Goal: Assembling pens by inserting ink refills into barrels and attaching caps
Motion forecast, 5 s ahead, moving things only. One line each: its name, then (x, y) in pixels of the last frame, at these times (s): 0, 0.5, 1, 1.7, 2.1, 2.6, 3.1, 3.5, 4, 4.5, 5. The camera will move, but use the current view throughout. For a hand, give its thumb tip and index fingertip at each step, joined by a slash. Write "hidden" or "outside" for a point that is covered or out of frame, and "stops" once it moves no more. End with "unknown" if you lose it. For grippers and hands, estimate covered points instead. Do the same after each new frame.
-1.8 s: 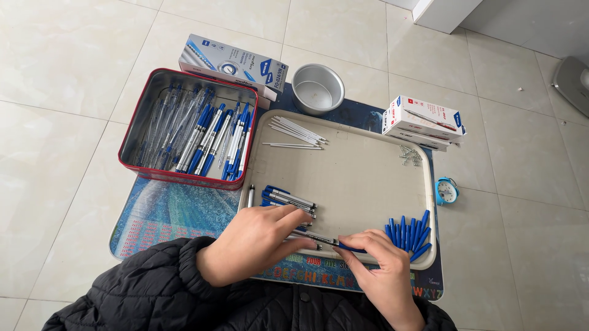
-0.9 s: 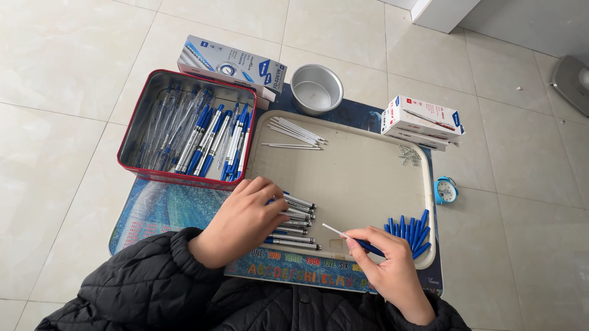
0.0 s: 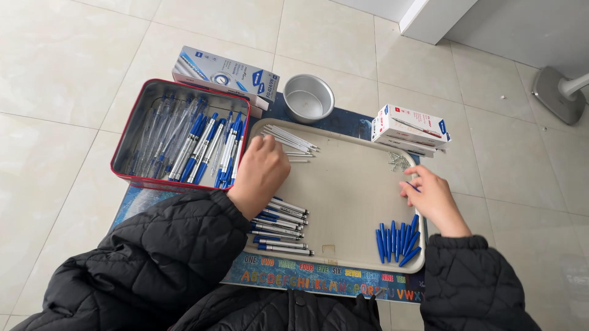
blue pen grip section: (414, 187) (413, 213) (412, 242) hidden hidden hidden hidden hidden hidden hidden hidden
white ink refill: (296, 161) (294, 158) (291, 158) (280, 158) stops
silver pen barrel with blue clip: hidden hidden hidden hidden hidden (303, 237) (304, 245) (299, 241) (304, 237) (299, 234) (287, 221)
blue pen grip section: hidden hidden hidden hidden hidden (329, 245) (327, 248) (338, 246) (334, 243) (337, 244) (346, 248)
left hand: (269, 164)/(272, 159) (284, 159)/(275, 158) (285, 160)/(268, 173) (233, 164)/(213, 162) (219, 156)/(213, 157) (289, 242)/(295, 231) (304, 249)/(280, 251) (301, 253)/(304, 226) (291, 235)/(283, 231) (298, 244)/(288, 225) (283, 220)/(275, 219)
right hand: (404, 185)/(404, 176) (402, 197)/(405, 197) (390, 232)/(396, 238) (381, 235)/(384, 236) (368, 240)/(370, 243) (325, 254)/(318, 232) (326, 254)/(323, 241) (326, 250)/(325, 242) (330, 245)/(328, 236) stops

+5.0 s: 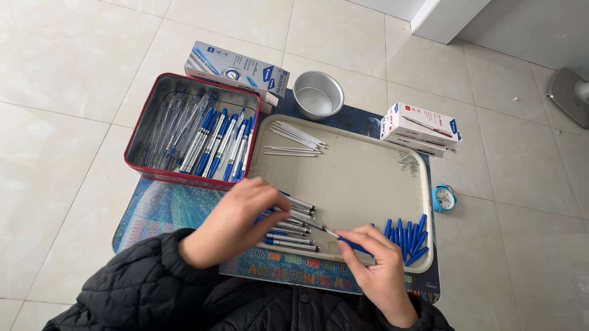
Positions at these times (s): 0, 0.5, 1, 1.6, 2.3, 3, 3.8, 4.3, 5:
silver pen barrel with blue clip: (296, 216) (291, 197) (294, 191) stops
blue pen grip section: (354, 246) (364, 254) (364, 252) (394, 230) (422, 210) (406, 217) stops
white ink refill: (331, 233) (333, 228) (332, 237) (306, 155) (304, 155) (291, 156) stops
silver pen barrel with blue clip: hidden hidden hidden hidden hidden hidden (241, 120) (308, 238) (312, 249)
blue pen grip section: hidden hidden hidden hidden hidden hidden hidden (356, 251) (336, 254)
left hand: (292, 215)/(284, 214) (282, 207)/(276, 214) (317, 231)/(307, 235) (277, 170)/(282, 165) (276, 163)/(281, 161) (233, 153)/(217, 153) (231, 148)/(225, 147) (327, 256)/(326, 240) (307, 252)/(289, 252)
right hand: (340, 244)/(334, 234) (346, 244)/(342, 242) (342, 245)/(342, 248) (414, 183)/(414, 181) (399, 206)/(397, 203) (408, 212)/(405, 211) (383, 232)/(379, 227) (347, 255)/(335, 252) (323, 262)/(326, 246)

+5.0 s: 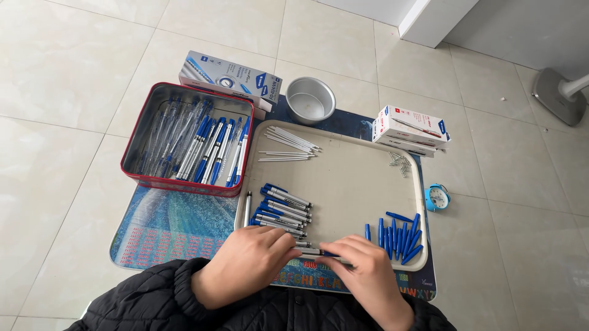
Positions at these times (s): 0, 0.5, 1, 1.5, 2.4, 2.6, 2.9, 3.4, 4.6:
silver pen barrel with blue clip: (306, 250) (301, 243) (301, 240) (302, 237) (285, 208) hidden hidden hidden hidden
blue pen grip section: (330, 254) (337, 250) (340, 245) (347, 245) (355, 257) (349, 255) (374, 246) hidden (395, 237)
white ink refill: hidden hidden hidden hidden (322, 242) (319, 244) (310, 208) (299, 165) (296, 165)
left hand: (302, 253)/(284, 253) (292, 246)/(291, 241) (292, 245)/(290, 236) (294, 238)/(288, 234) (283, 212)/(277, 208) (316, 259)/(318, 228) (300, 221)/(304, 223) (268, 170)/(275, 165) (300, 189)/(282, 186)
right hand: (318, 263)/(320, 247) (327, 255)/(322, 244) (329, 252)/(329, 242) (335, 251)/(334, 243) (334, 251)/(336, 254) (326, 252)/(326, 251) (350, 241)/(351, 241) (400, 182)/(402, 179) (373, 227)/(378, 227)

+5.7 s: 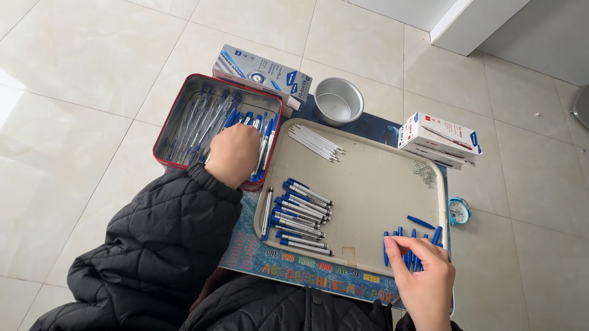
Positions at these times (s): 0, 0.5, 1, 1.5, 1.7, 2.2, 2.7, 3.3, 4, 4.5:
silver pen barrel with blue clip: hidden (317, 244) (334, 245) (337, 241) (338, 240) (337, 238) (331, 235) (330, 234) (311, 205) hidden
blue pen grip section: hidden (361, 257) (356, 251) (363, 248) (363, 248) (364, 245) (364, 242) (368, 243) (390, 246) (376, 243)
left hand: (238, 151)/(248, 155) (348, 262)/(346, 257) (331, 250)/(318, 242) (332, 238)/(314, 238) (332, 239)/(312, 240) (332, 237)/(313, 237) (335, 254)/(333, 224) (329, 238)/(322, 232) (309, 218)/(303, 214) (341, 237)/(338, 236)
right hand: (389, 243)/(388, 246) (356, 262)/(337, 252) (354, 258)/(347, 246) (351, 251)/(351, 242) (352, 251)/(346, 238) (349, 252)/(352, 225) (351, 246)/(348, 236) (353, 246)/(353, 238) (370, 239)/(368, 237) (353, 240)/(354, 238)

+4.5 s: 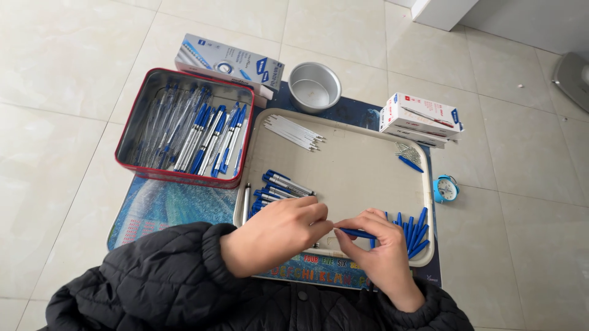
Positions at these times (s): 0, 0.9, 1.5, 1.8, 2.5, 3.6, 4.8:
blue pen grip section: (410, 164) (410, 164) (410, 164) (410, 164) (410, 164) (406, 203) (406, 214)
blue pen grip section: (357, 234) (418, 224) (440, 166) (429, 157) (419, 230) hidden hidden
white ink refill: (332, 226) (301, 151) (301, 151) (301, 151) (300, 150) (300, 151) (283, 146)
left hand: (320, 230)/(317, 230) (273, 160)/(278, 159) (273, 164)/(281, 158) (272, 165)/(281, 158) (271, 168)/(282, 159) (276, 168)/(285, 160) (233, 138)/(216, 134)
right hand: (334, 232)/(334, 230) (401, 218)/(400, 215) (424, 162)/(424, 160) (417, 155)/(415, 154) (395, 218)/(393, 217) (410, 207)/(406, 205) unknown

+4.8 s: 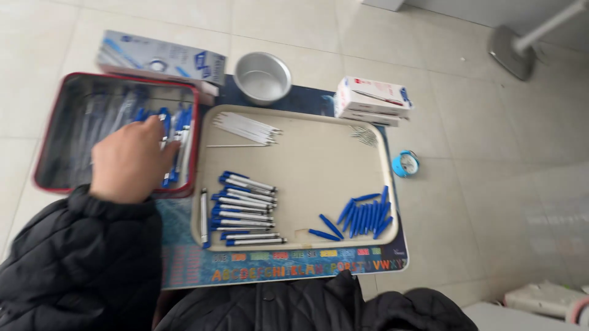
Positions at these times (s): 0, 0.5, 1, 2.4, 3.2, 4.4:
silver pen barrel with blue clip: hidden hidden (150, 119) (276, 232) (273, 229) (263, 227)
blue pen grip section: hidden hidden hidden (289, 233) (296, 228) (301, 227)
left hand: (175, 145)/(155, 143) (182, 145)/(162, 143) (160, 153)/(154, 152) (268, 233)/(265, 231) (270, 231)/(257, 227) (261, 234)/(250, 223)

